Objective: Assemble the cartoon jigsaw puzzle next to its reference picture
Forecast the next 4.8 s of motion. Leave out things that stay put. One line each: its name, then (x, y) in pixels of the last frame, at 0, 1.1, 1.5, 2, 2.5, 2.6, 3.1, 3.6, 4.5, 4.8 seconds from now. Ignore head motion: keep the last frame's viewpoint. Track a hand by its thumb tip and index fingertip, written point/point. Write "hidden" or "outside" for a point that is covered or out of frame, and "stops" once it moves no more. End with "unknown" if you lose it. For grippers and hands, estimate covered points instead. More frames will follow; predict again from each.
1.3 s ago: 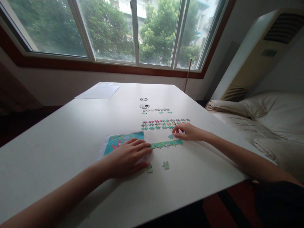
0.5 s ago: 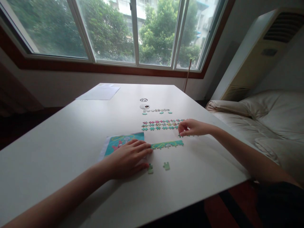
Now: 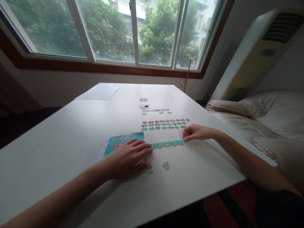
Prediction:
assembled green puzzle strip: (167, 144) (167, 144) (167, 144) (166, 144) (164, 139) (164, 138) stops
teal corner puzzle piece: (184, 141) (183, 141) (184, 142) (183, 142) (179, 137) (179, 136) stops
left hand: (148, 164)/(154, 153) (148, 164)/(154, 153) (146, 163)/(153, 152) (146, 162)/(151, 150) (145, 154)/(149, 144) (146, 153)/(149, 143) (145, 150)/(149, 142) stops
right hand: (185, 142)/(185, 141) (183, 141)/(183, 141) (187, 136)/(187, 136) (185, 145)/(184, 142) (181, 139)/(179, 137) (180, 138)/(179, 137) (179, 136)/(179, 135) (184, 131)/(183, 131) (181, 135)/(179, 134) (187, 127)/(186, 126)

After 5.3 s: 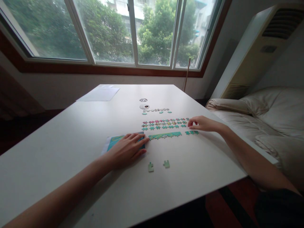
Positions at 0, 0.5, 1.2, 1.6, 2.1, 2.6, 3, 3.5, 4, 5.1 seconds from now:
teal edge puzzle piece: (170, 113) (170, 113) (170, 112) (171, 114) (186, 135) (188, 140) stops
teal edge puzzle piece: (161, 113) (161, 113) (161, 113) (161, 113) (161, 113) (161, 113) (161, 113) (162, 114) (163, 116) (194, 133)
left hand: (145, 150)/(150, 140) (145, 149)/(150, 140) (146, 149)/(150, 141) (146, 149)/(150, 141) (145, 149)/(150, 141) (145, 149)/(150, 141) (145, 149)/(150, 141) (145, 149)/(150, 141) (146, 149)/(150, 141) (142, 119)/(144, 117)
right hand: (190, 128)/(189, 128) (186, 126)/(186, 127) (170, 115)/(171, 113) (171, 116)/(173, 114) (186, 136)/(187, 135) (186, 132)/(187, 132) (172, 117)/(170, 116) (163, 116)/(163, 113) (163, 118)/(166, 116) (194, 133)/(196, 132)

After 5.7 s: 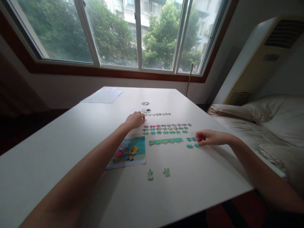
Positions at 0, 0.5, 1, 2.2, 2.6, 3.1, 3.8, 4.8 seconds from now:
light green corner puzzle piece: (150, 175) (150, 175) (150, 175) (150, 175) (150, 175) (152, 174) (156, 170) (157, 169)
light green corner puzzle piece: (167, 172) (167, 172) (167, 172) (167, 172) (167, 172) (167, 172) (172, 169) (180, 167)
teal edge puzzle piece: (144, 118) (144, 119) (143, 121) (181, 132) (191, 135) (203, 146) stops
left hand: (145, 121)/(144, 117) (144, 120)/(144, 117) (144, 118)/(144, 116) (153, 156)/(156, 158) (142, 177)/(146, 181) (148, 193)/(156, 191) (151, 191)/(161, 184) (142, 184)/(150, 170)
right hand: (198, 146)/(200, 143) (199, 146)/(199, 145) (193, 141)/(196, 140) (183, 134)/(183, 135) (196, 135)/(197, 137) (206, 145)/(211, 146) (185, 185)/(174, 176) (187, 172)/(184, 171)

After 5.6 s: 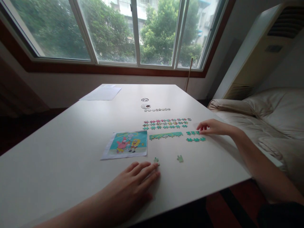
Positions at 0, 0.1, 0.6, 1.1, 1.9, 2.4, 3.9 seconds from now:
light green corner puzzle piece: (157, 161) (157, 162) (158, 163) (158, 163) (158, 163) (158, 162) (163, 160)
teal edge puzzle piece: (189, 133) (189, 133) (189, 133) (189, 133) (188, 133) (184, 131) (161, 153)
left hand: (147, 192)/(161, 176) (147, 193)/(161, 176) (148, 195)/(162, 177) (149, 197)/(163, 178) (148, 196)/(162, 179) (151, 198)/(164, 180) (158, 196)/(169, 177)
right hand: (200, 133)/(198, 132) (200, 135)/(197, 132) (199, 136)/(200, 133) (199, 135)/(199, 132) (189, 135)/(187, 132) (184, 130)/(182, 130) (174, 141)/(173, 142)

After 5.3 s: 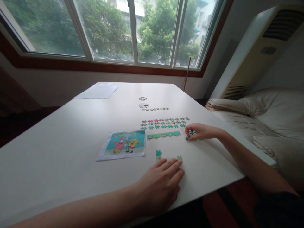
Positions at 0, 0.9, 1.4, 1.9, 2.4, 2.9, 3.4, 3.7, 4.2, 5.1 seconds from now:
light green corner puzzle piece: (159, 159) (159, 159) (159, 159) (156, 160) (154, 161) (152, 162) stops
light green corner puzzle piece: (180, 159) (179, 159) (179, 158) (179, 158) (185, 155) (188, 155) stops
teal edge puzzle piece: (187, 139) (178, 153) (177, 153) (177, 152) (183, 150) (186, 150) stops
teal edge puzzle piece: (159, 153) (159, 153) (159, 153) (159, 153) (158, 153) (151, 156) stops
left hand: (179, 189)/(186, 175) (179, 189)/(185, 175) (180, 188)/(185, 174) (159, 183)/(166, 165) (151, 181)/(161, 163) (143, 182)/(154, 168) (142, 182)/(153, 169) stops
right hand: (188, 140)/(189, 138) (178, 153)/(175, 150) (178, 152)/(175, 150) (181, 159)/(178, 151) (187, 159)/(183, 150) (191, 158)/(186, 149) (197, 134)/(197, 132) (199, 131)/(199, 131) (197, 138)/(197, 137) (196, 143)/(195, 141)

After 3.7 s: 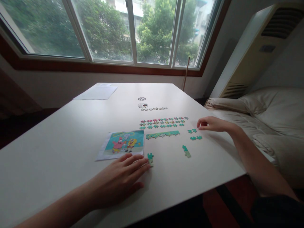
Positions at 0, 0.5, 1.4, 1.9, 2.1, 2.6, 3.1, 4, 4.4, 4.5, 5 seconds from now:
light green corner puzzle piece: (151, 163) (151, 163) (151, 163) (156, 163) (157, 166) (157, 166) (158, 166) hidden hidden hidden hidden
teal edge puzzle piece: (193, 138) (193, 138) (193, 139) (178, 142) (164, 151) (156, 152) (156, 152) (156, 152) (156, 152) (157, 154) (158, 156)
teal edge puzzle piece: (151, 156) (151, 156) (151, 156) (156, 157) (156, 159) (157, 159) (157, 158) (157, 159) (157, 159) (157, 161) (158, 163)
teal edge puzzle piece: (190, 131) (190, 131) (190, 131) (190, 131) (190, 131) (190, 131) (190, 131) (189, 131) (172, 133) (166, 139) (159, 151)
left hand: (142, 182)/(152, 168) (142, 183)/(152, 169) (142, 182)/(152, 170) (147, 184)/(159, 169) (147, 185)/(159, 171) (148, 185)/(159, 170) (146, 185)/(159, 171) (147, 185)/(158, 167) (148, 185)/(159, 169) (148, 186)/(159, 170) (148, 187)/(159, 172)
right hand: (198, 130)/(198, 130) (196, 137)/(195, 136) (194, 142)/(194, 140) (178, 145)/(176, 144) (164, 150)/(163, 150) (156, 152)/(154, 150) (160, 146)/(158, 145) (192, 134)/(190, 131) (173, 133)/(173, 132) (168, 138)/(167, 137) (163, 147)/(157, 151)

